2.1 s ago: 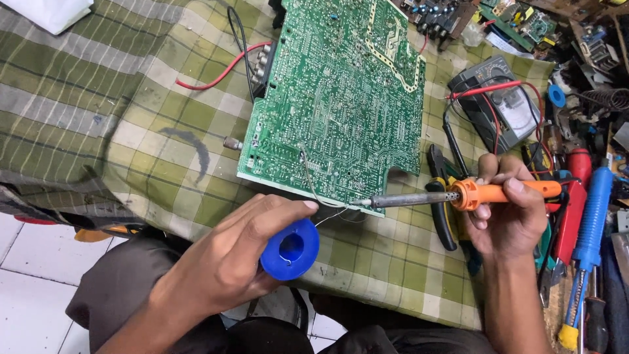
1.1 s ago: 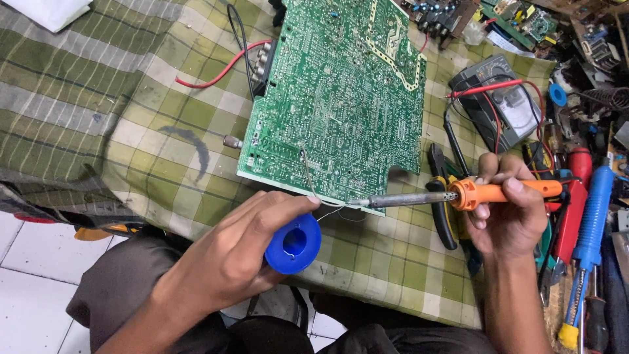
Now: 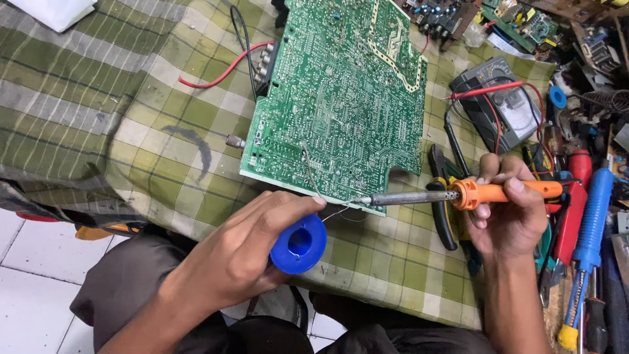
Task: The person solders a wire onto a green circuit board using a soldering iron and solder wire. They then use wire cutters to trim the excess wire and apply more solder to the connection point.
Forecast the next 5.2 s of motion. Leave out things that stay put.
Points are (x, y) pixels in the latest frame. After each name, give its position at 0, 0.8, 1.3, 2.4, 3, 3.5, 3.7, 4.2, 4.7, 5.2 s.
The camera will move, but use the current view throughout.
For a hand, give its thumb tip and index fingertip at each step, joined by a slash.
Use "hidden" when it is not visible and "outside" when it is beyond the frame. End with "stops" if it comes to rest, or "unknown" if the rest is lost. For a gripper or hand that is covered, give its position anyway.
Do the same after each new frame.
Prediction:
orange soldering iron: (467, 194) (469, 193) (470, 194) (499, 192) (516, 185) (511, 181) (507, 181) (498, 177) (484, 174) (480, 174)
blue solder wire spool: (298, 244) (297, 240) (299, 241) (128, 129) stops
short thin gray wire: (312, 178) (312, 178) (312, 178) (308, 179) (309, 143) (310, 113) (311, 101) (285, 139) (294, 142) (298, 142)
left hand: (315, 254)/(315, 200) (315, 253)/(314, 200) (315, 251)/(314, 199) (151, 160)/(121, 106) (336, 217)/(335, 203) (338, 134)/(341, 112) (327, 111)/(320, 106) (304, 125)/(301, 115) (302, 134)/(302, 119) (304, 132)/(303, 118)
right hand: (511, 183)/(505, 186) (512, 184)/(504, 185) (514, 183)/(506, 185) (554, 185)/(545, 191) (571, 180)/(563, 187) (566, 176)/(557, 182) (560, 175)/(552, 182) (549, 171)/(542, 178) (533, 170)/(530, 173) (527, 170)/(522, 173)

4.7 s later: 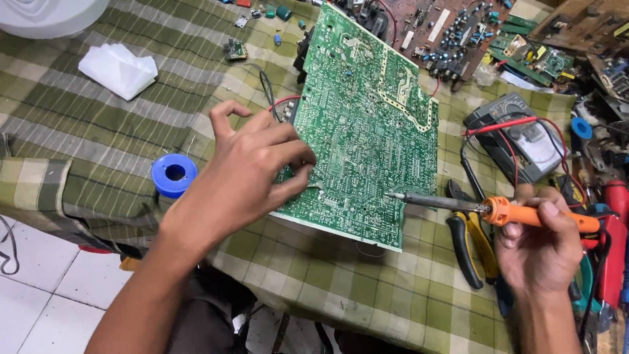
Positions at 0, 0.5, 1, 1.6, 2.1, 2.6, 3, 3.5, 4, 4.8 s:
orange soldering iron: (496, 210) (492, 211) (450, 210) (438, 203) stops
short thin gray wire: (311, 183) (314, 183) (320, 177) stops
left hand: (314, 179)/(314, 166) (316, 177)/(315, 165) (314, 176)/(310, 165) (310, 177)/(306, 164) (309, 178)/(304, 166) (309, 179)/(306, 165) (309, 178)/(305, 165) (308, 178)/(305, 165) (306, 175)/(307, 169) (304, 177)/(297, 178)
right hand: (544, 207)/(543, 210) (539, 207)/(535, 209) (496, 221)/(492, 209) (480, 215)/(479, 204) stops

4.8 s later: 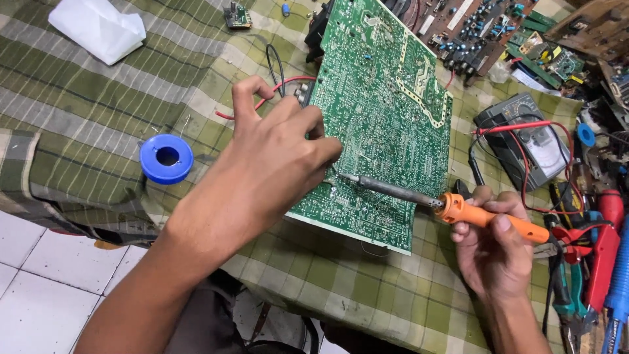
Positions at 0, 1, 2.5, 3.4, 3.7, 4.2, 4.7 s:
orange soldering iron: (451, 208) (450, 210) (452, 210) (519, 205) (546, 203) (556, 202) (556, 202)
left hand: (319, 172)/(311, 172) (326, 168)/(298, 187) (299, 173)/(314, 176) (314, 171)/(319, 174) (321, 175)/(323, 172) (325, 176)/(319, 171) (332, 173)/(327, 169)
right hand: (499, 221)/(494, 211) (495, 223)/(492, 213) (499, 223)/(496, 213) (570, 224)/(566, 214) (600, 224)/(592, 216) (608, 223)/(602, 214) (610, 224)/(601, 215)

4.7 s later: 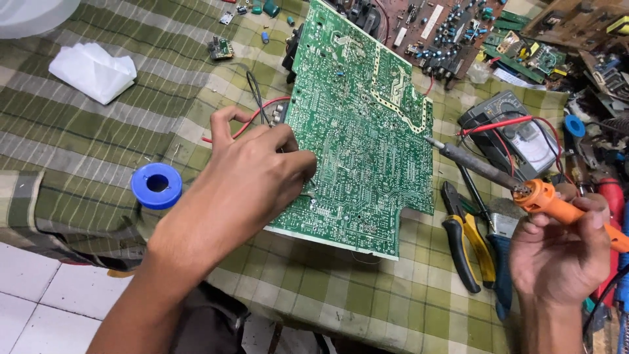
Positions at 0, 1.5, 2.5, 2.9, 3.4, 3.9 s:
orange soldering iron: (536, 196) (535, 197) (538, 195) (550, 192) (594, 187) outside
left hand: (307, 187)/(303, 183) (306, 189)/(304, 183) (313, 188)/(315, 172) (302, 194)/(308, 179) (305, 200)/(314, 183) (296, 196)/(305, 170)
right hand: (588, 213)/(581, 206) (591, 213)/(583, 207) (595, 212)/(586, 205) (608, 209)/(599, 207) outside outside

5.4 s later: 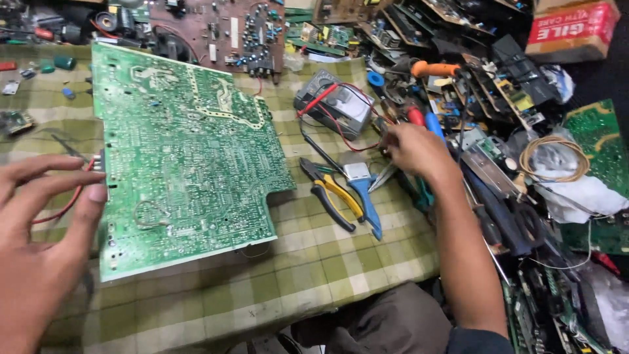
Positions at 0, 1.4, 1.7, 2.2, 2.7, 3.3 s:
red utility knife: (427, 171) (427, 171) (430, 175) (436, 181) (372, 133) (233, 154)
left hand: (95, 186)/(97, 178) (117, 171)/(89, 147) (107, 171)/(82, 151) (97, 178)/(82, 159) (112, 190)/(89, 157) (100, 199)/(64, 164)
right hand: (389, 154)/(381, 144) (342, 184)/(336, 175) (390, 145)/(402, 134) (418, 158)/(429, 144) (365, 123)/(372, 117) (195, 145)/(209, 133)

